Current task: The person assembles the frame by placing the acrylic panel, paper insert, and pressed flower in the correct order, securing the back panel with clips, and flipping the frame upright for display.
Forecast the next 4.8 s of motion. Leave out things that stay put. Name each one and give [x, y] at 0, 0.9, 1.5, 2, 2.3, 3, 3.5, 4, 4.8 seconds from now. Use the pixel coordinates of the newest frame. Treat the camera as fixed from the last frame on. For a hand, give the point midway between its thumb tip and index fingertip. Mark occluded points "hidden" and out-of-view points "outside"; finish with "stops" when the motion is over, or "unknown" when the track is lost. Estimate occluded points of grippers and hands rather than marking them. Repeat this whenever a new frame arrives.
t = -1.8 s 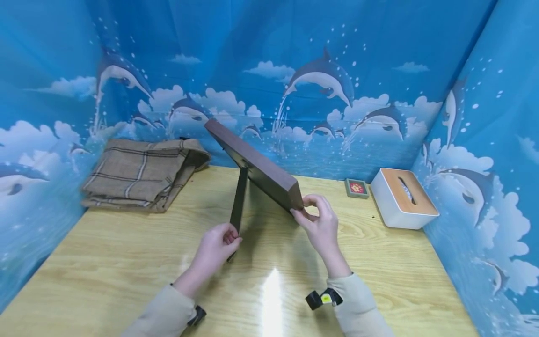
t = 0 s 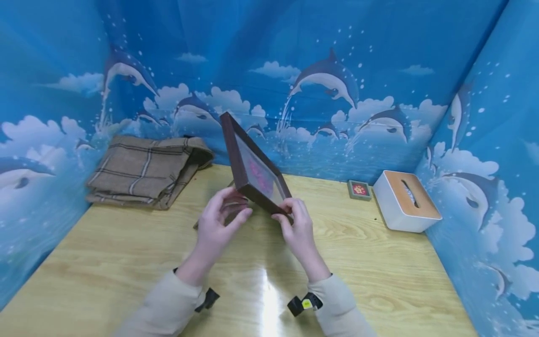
dark wooden picture frame with pink pressed flower: [256, 172] [262, 175] [262, 179] [262, 181] [262, 182] [267, 180] [270, 181] [268, 184] [277, 179]
left hand: [243, 200] [235, 181] [217, 168] [220, 168] [218, 167] [220, 155] [221, 147] [221, 154] [230, 151]
right hand: [276, 211] [260, 214] [244, 210] [273, 189] [305, 179] [308, 193] [312, 208] [310, 221] [313, 223]

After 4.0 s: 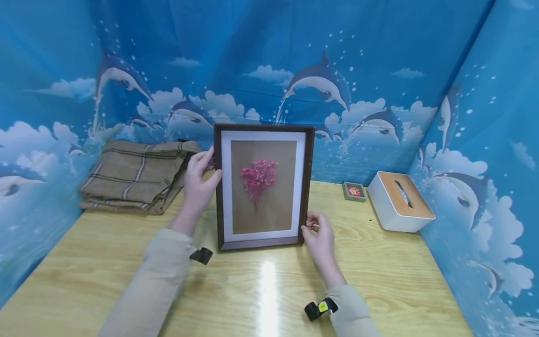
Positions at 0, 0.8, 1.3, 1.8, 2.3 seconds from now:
dark wooden picture frame with pink pressed flower: [263, 186] [271, 181] [272, 180] [272, 180] hidden
left hand: [215, 157] [224, 154] [226, 160] [226, 187] unknown

